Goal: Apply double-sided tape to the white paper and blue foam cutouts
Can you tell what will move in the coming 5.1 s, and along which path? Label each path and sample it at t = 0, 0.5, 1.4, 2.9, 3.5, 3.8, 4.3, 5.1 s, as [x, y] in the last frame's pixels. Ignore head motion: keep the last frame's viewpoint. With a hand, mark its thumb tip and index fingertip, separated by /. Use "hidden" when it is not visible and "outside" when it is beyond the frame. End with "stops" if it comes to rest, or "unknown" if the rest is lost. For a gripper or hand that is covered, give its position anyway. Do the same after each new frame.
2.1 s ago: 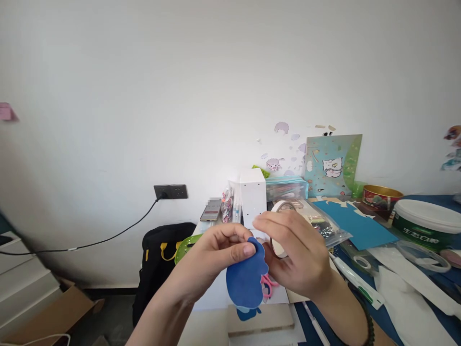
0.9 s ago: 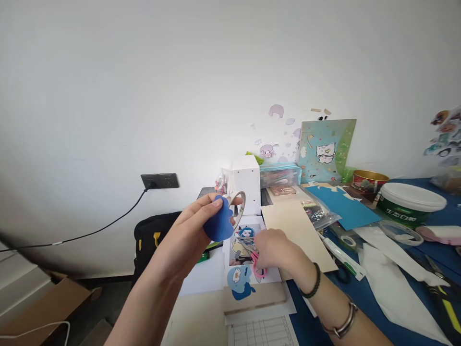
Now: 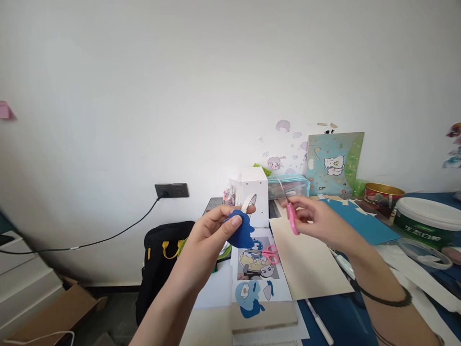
blue foam cutout with white back: [241, 231] [245, 232] [243, 238] [234, 229] [230, 227] [232, 226] [243, 228] [258, 214]
roll of double-sided tape: [249, 206] [251, 206] [254, 212] [243, 201] [234, 198] [247, 214] [247, 205] [281, 204]
pink-handled scissors: [290, 210] [306, 244] [297, 253] [296, 223] [261, 267] [271, 274] stops
left hand: [242, 216]/[242, 226] [243, 220]/[248, 223] [240, 223]/[245, 224] [244, 221]/[246, 217] [233, 214]/[237, 214] [232, 207]/[240, 210] [241, 209]/[249, 211] [249, 222]/[245, 214]
right hand: [287, 224]/[283, 214] [303, 285]/[288, 256] [287, 277]/[279, 277] [279, 234]/[283, 232] [267, 286]/[269, 274] [263, 216]/[259, 232] [253, 236]/[249, 243] [271, 209]/[289, 218]

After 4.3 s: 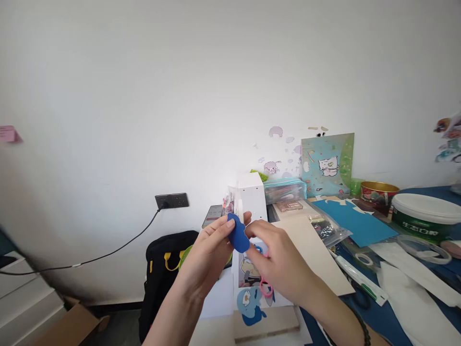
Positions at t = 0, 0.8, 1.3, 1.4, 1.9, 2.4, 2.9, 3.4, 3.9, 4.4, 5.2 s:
blue foam cutout with white back: [238, 234] [252, 220] [255, 227] [257, 228] [247, 222] [250, 233] [259, 225] [245, 226] [254, 258] [256, 261] [243, 233]
roll of double-sided tape: [241, 211] [273, 208] [272, 210] [272, 211] [268, 216] [267, 218] [267, 217] [263, 222] [263, 231] [272, 240] [261, 284]
left hand: [235, 216]/[243, 217] [244, 227]/[240, 221] [250, 229]/[246, 242] [252, 231]/[250, 242] [237, 221]/[236, 232] [238, 221]/[234, 248] [214, 221]/[210, 233] [239, 225]/[241, 244] [247, 242]/[247, 260] [251, 244]/[257, 263] [245, 226]/[247, 219]
right hand: [249, 241]/[244, 249] [264, 214]/[282, 222] [265, 214]/[285, 219] [266, 215]/[288, 219] [268, 209]/[277, 222] [277, 204]/[273, 225] [264, 217]/[283, 225] [270, 214]/[259, 221] [274, 204]/[258, 217] [279, 220]/[278, 221] [249, 227]/[250, 240]

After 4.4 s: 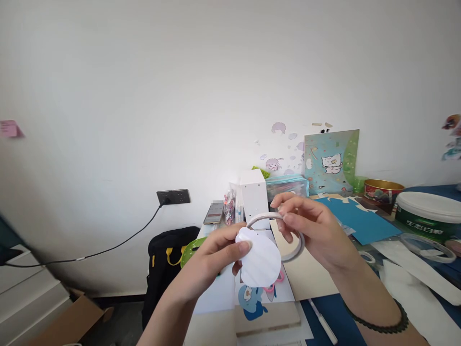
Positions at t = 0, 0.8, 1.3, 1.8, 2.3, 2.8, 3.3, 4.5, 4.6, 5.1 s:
blue foam cutout with white back: [259, 258] [245, 229] [244, 232] [244, 231] [244, 231] [244, 232] [241, 232] [233, 231] stops
roll of double-sided tape: [276, 236] [264, 280] [263, 275] [263, 274] [262, 274] [261, 271] [261, 280] [260, 271] stops
left hand: [254, 241]/[260, 260] [248, 222]/[250, 215] [245, 218]/[254, 216] [246, 219]/[256, 217] [247, 219]/[255, 218] [247, 220]/[250, 222] [241, 216]/[243, 220] [232, 213]/[235, 219] [232, 213]/[235, 219] [233, 211]/[239, 216]
right hand: [283, 216]/[282, 218] [251, 223]/[252, 236] [254, 222]/[253, 235] [255, 221]/[255, 235] [254, 221]/[255, 234] [250, 223]/[250, 234] [247, 235]/[246, 229] [249, 229]/[253, 246] [248, 229]/[253, 247] [249, 227]/[252, 243]

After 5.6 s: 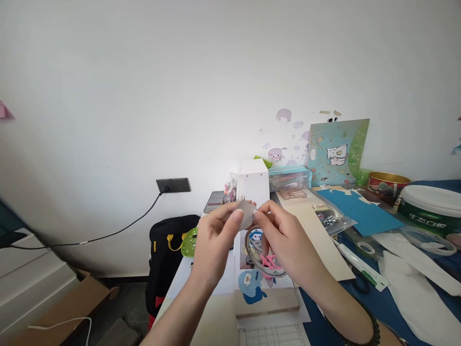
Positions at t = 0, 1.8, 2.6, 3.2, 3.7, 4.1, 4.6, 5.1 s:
blue foam cutout with white back: [244, 214] [252, 277] [250, 225] [240, 219] [234, 220] [238, 221] [237, 239] [245, 248]
roll of double-sided tape: [267, 251] [264, 232] [267, 217] [245, 200] [226, 184] [230, 193] [237, 206] [246, 225]
pink-handled scissors: [267, 262] [267, 262] [267, 262] [264, 261] [260, 244] [283, 205] [304, 253] [300, 261]
left hand: [246, 208]/[256, 209] [243, 214]/[256, 235] [247, 205]/[254, 210] [235, 199]/[243, 202] [234, 200]/[241, 203] [242, 209]/[245, 222] [244, 224]/[246, 233] [252, 233]/[254, 243]
right hand: [257, 211]/[257, 227] [263, 245]/[250, 238] [274, 203]/[258, 187] [272, 273]/[271, 268] [267, 254]/[264, 249] [279, 219]/[277, 204] [292, 280]/[279, 268] [295, 286]/[272, 284]

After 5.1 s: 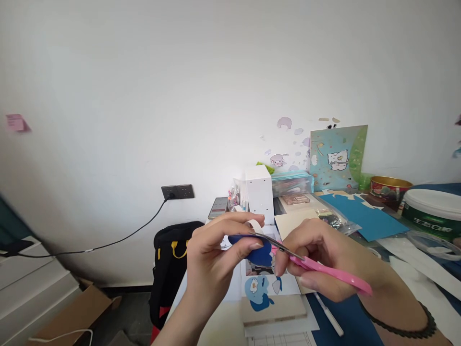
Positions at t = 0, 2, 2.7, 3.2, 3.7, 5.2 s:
blue foam cutout with white back: [255, 249] [260, 243] [262, 223] [263, 235] [261, 218] [242, 228]
roll of double-sided tape: [255, 228] [255, 213] [273, 212] [278, 206] [291, 197] [294, 267]
pink-handled scissors: [306, 262] [271, 271] stops
left hand: [260, 235]/[263, 244] [268, 233]/[267, 243] [264, 227]/[269, 232] [249, 220]/[258, 228] [266, 220]/[263, 225] [250, 221]/[251, 212]
right hand: [302, 287]/[280, 285] [260, 241]/[267, 245] [275, 200]/[272, 217] [273, 220]/[294, 214] [313, 183]/[313, 212] [272, 231]/[279, 244]

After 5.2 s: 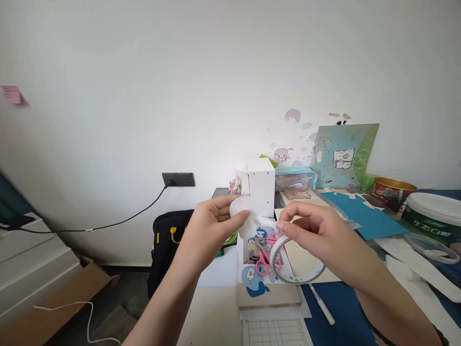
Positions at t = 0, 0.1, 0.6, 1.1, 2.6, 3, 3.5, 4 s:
blue foam cutout with white back: [246, 216] [245, 216] [246, 216] [246, 216] [257, 266] [262, 285] [273, 272] [269, 219]
roll of double-sided tape: [297, 258] [296, 257] [295, 255] [293, 256] [302, 230] [302, 238] [283, 234] hidden
left hand: [255, 210]/[255, 202] [256, 209]/[256, 202] [255, 210]/[255, 202] [256, 210]/[256, 201] [240, 195]/[273, 222] [261, 252]/[270, 251] [271, 245]/[267, 248] [257, 205]/[264, 213]
right hand: [277, 221]/[282, 234] [274, 220]/[280, 234] [274, 218]/[281, 233] [271, 219]/[278, 234] [293, 241]/[294, 250] [297, 256]/[299, 269] [289, 239]/[285, 240] [275, 229]/[277, 198]

